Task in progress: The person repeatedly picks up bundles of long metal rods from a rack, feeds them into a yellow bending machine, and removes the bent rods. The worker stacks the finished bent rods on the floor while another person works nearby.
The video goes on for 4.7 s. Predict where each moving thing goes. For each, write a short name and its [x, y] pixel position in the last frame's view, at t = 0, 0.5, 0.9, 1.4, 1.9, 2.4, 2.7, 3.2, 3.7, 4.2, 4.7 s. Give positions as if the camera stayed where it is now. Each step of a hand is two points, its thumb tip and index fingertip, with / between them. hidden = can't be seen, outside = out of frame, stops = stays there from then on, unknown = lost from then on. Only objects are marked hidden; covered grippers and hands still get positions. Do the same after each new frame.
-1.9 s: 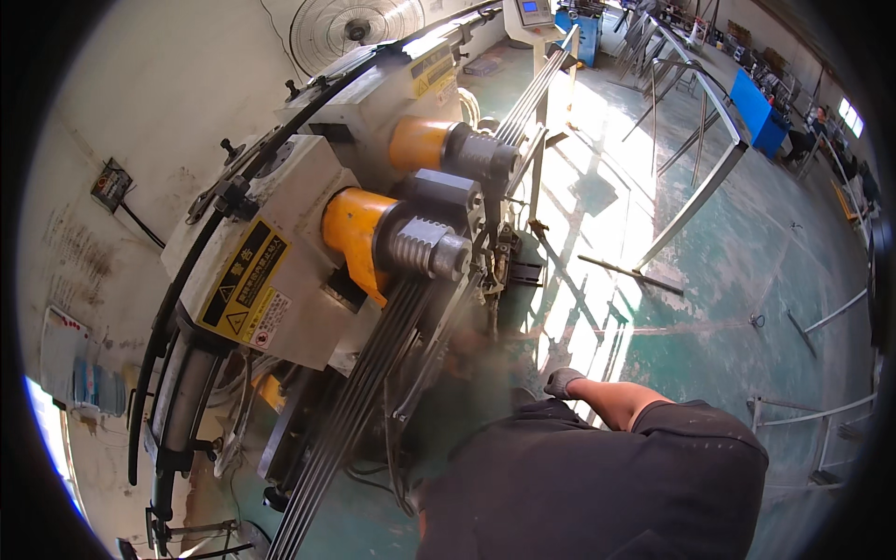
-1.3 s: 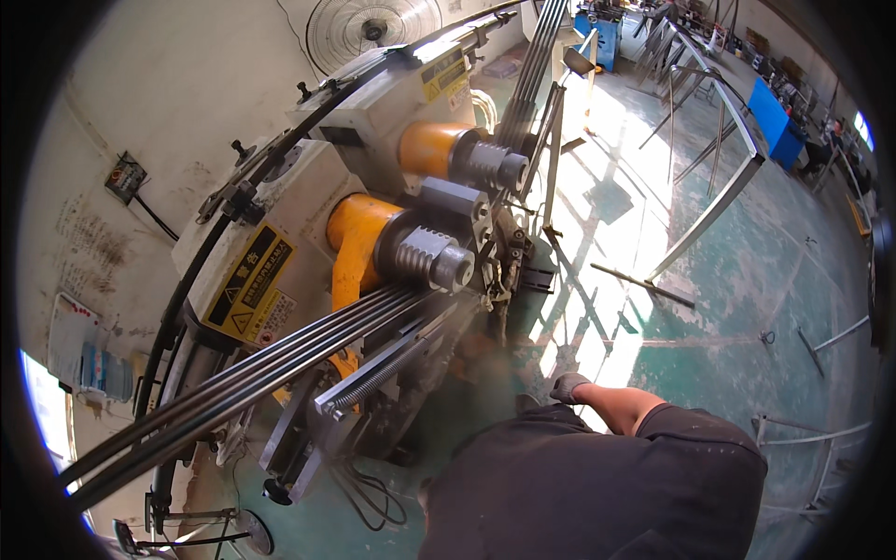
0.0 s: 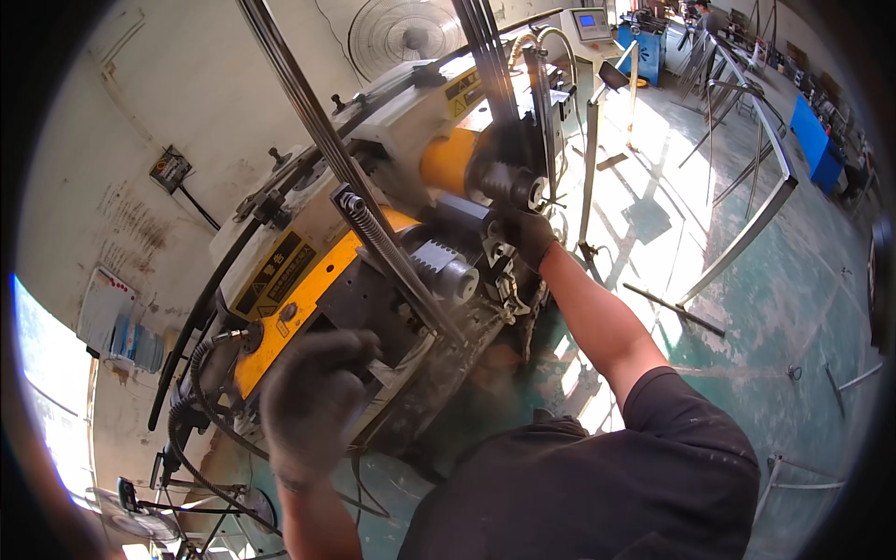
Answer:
bundle of dark metal rods: [483, 246] [484, 252] [482, 244] [478, 246] [465, 244] [474, 246] [471, 246] [530, 298] [626, 328] [701, 294] [739, 293]
left hand: [348, 377]/[349, 346] [278, 59]/[272, 83] [285, 25]/[272, 53] [268, 45]/[247, 54] [268, 82]/[249, 77] [267, 81]/[250, 79] [265, 89]/[246, 82] [298, 89]/[274, 84] [499, 173]/[468, 158] [620, 187]/[602, 172] [673, 209]/[659, 191]
right hand: [496, 214]/[490, 211] [487, 211]/[485, 210] [489, 209]/[487, 206] [494, 218]/[490, 219] [491, 219]/[486, 220] [489, 220]/[482, 220] [489, 216]/[482, 216] [546, 248]/[537, 247] [631, 283]/[621, 285] [699, 254]/[694, 255] [737, 259]/[733, 260]

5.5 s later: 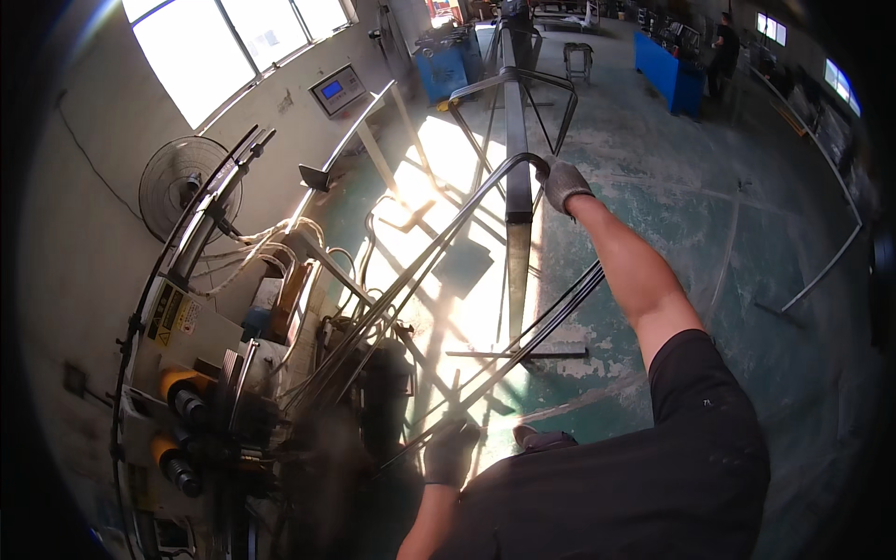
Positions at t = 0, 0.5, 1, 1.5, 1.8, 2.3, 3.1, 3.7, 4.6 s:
bundle of dark metal rods: [567, 207] [575, 152] [530, 127] stops
single U-shaped metal rod: hidden hidden [596, 231] [484, 386] [483, 451] [482, 485] [480, 472] [479, 469] [471, 482]
left hand: [468, 432]/[465, 423] [444, 440]/[441, 435] [446, 462]/[443, 456] [468, 474]/[494, 468] [449, 485]/[459, 478] [439, 509]/[449, 508] [435, 516]/[450, 511] [437, 525]/[451, 524] [427, 524]/[438, 525]
right hand: [538, 172]/[542, 169] [536, 157]/[522, 145] [523, 180]/[520, 177] [463, 310]/[455, 304] [480, 390]/[476, 393] [501, 427]/[499, 430] [505, 421]/[507, 427] [502, 427]/[511, 438] [495, 437]/[509, 453]

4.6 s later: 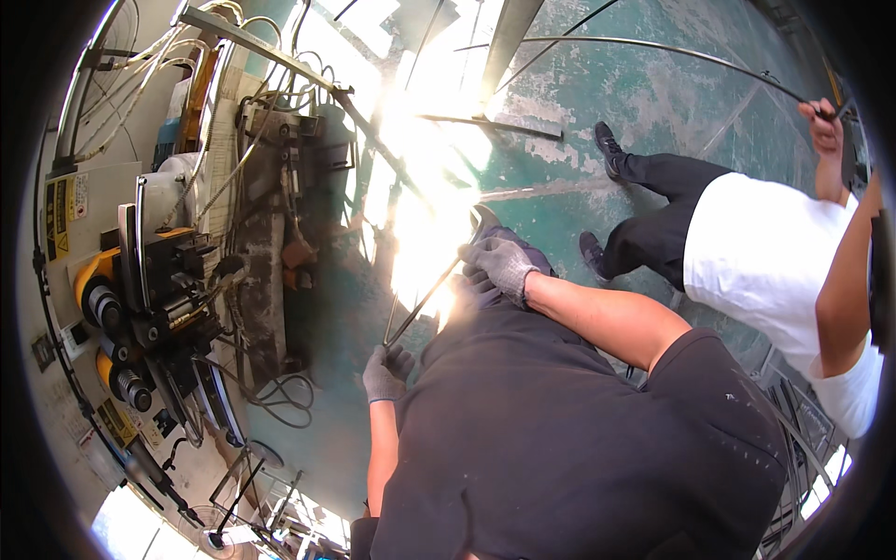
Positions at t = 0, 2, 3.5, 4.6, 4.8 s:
single U-shaped metal rod: [426, 298] outside hidden hidden hidden
left hand: [377, 346]/[389, 346] [344, 280]/[345, 271] [410, 447]/[408, 441] [437, 503]/[439, 497] [440, 505]/[442, 499]
right hand: [460, 246]/[476, 270] outside [333, 430]/[326, 430] [392, 510]/[377, 511] [394, 507]/[380, 507]

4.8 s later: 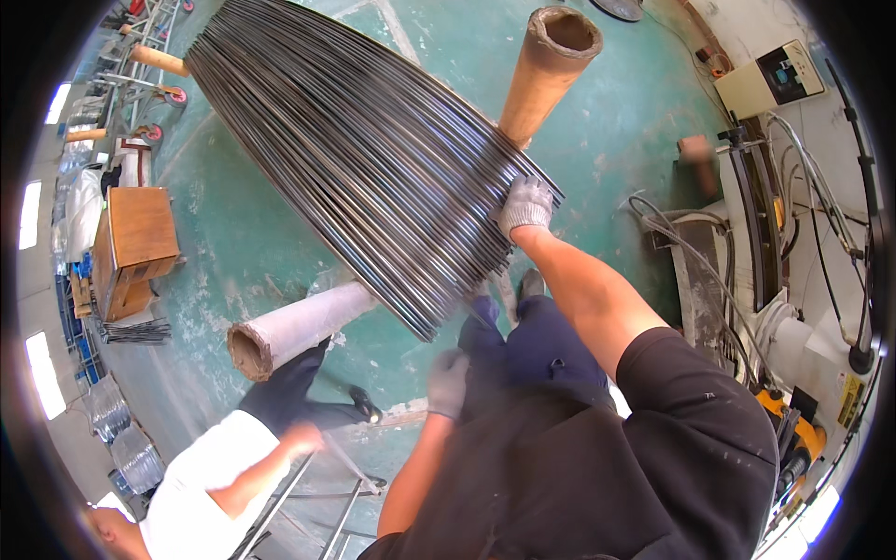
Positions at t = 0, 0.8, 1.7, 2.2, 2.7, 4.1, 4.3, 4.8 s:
bundle of dark metal rods: hidden [404, 114] [452, 187] [574, 333] [728, 403] [776, 450] [771, 453] [765, 455]
left hand: [464, 358]/[461, 351] [437, 332]/[437, 328] [457, 197]/[471, 201] [533, 240]/[538, 251] [784, 327]/[785, 318] [802, 327]/[808, 322] [803, 343]/[806, 343] [813, 368]/[809, 374]
right hand: [498, 208]/[520, 185] [500, 215]/[512, 208] [578, 352]/[596, 349] [639, 428]/[640, 434] [694, 461]/[699, 454] [760, 486]/[762, 480] [758, 476]/[759, 471] [759, 463]/[754, 464]

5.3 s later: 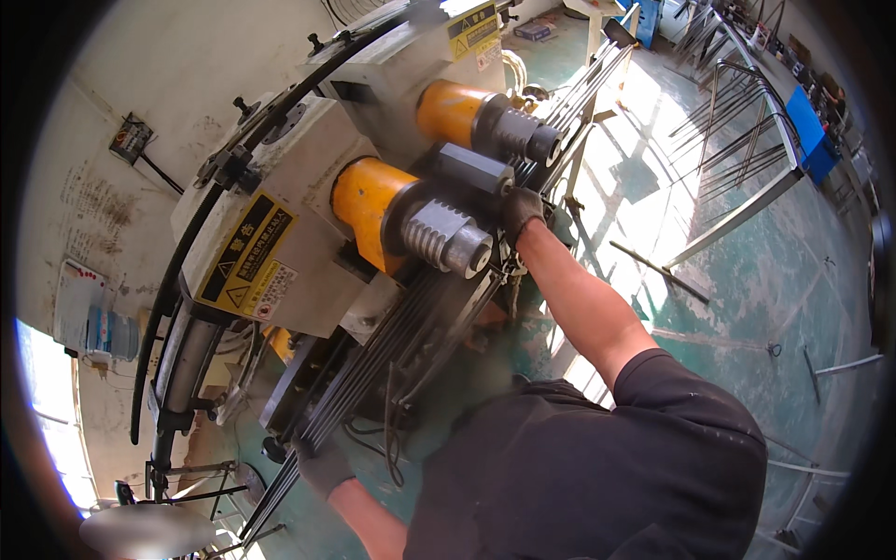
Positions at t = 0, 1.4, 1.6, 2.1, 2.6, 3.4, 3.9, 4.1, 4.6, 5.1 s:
bundle of dark metal rods: [469, 252] [424, 284] [442, 276] [386, 329] [388, 328] [463, 272] [481, 223] stops
left hand: [303, 432]/[301, 420] [274, 542]/[278, 517] [265, 552]/[272, 529] [243, 533]/[253, 510] [240, 530]/[253, 507] [237, 525]/[254, 504] [314, 523]/[321, 518] [396, 503]/[398, 503] [407, 450]/[405, 449] [401, 471]/[404, 470]
right hand: [489, 199]/[505, 203] [564, 325]/[563, 326] [554, 343]/[552, 347] [532, 360]/[533, 367] [532, 372]/[532, 379] [509, 400]/[514, 406] [534, 397]/[538, 405] [533, 382]/[539, 390] [534, 339]/[539, 341] [542, 402]/[551, 400]

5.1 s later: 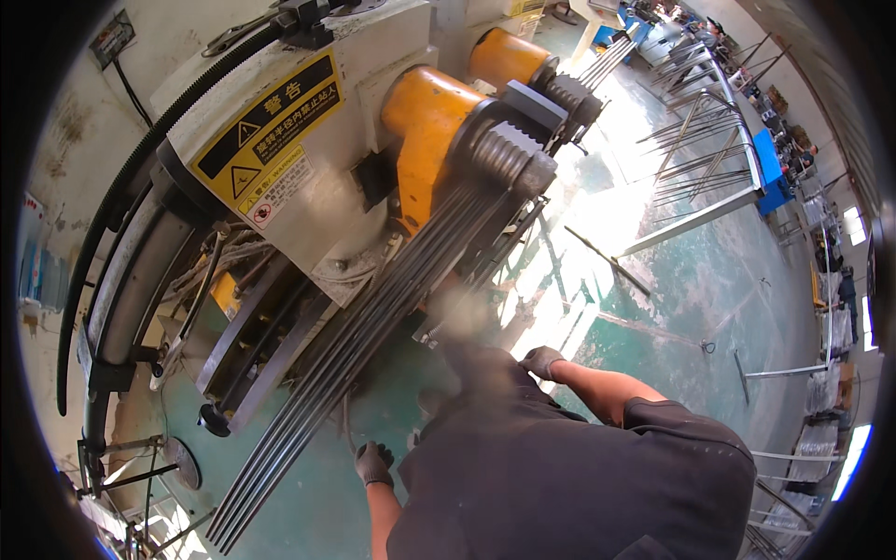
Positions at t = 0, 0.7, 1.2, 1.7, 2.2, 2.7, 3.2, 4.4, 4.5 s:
bundle of dark metal rods: [515, 175] [515, 175] [515, 175] [515, 175] [515, 175] [515, 175] [526, 156] [551, 153] [551, 151]
left hand: [368, 440]/[370, 440] [382, 439]/[385, 437] [380, 429]/[382, 430] [382, 419]/[384, 420] [420, 395]/[421, 393] [476, 353]/[475, 338] outside outside outside
right hand: [520, 363]/[525, 364] [522, 366]/[525, 366] [521, 359]/[524, 356] [522, 354]/[526, 349] [551, 309]/[551, 311] [566, 168]/[554, 160] [539, 123]/[527, 119] [507, 131]/[499, 127] [507, 129]/[498, 124]

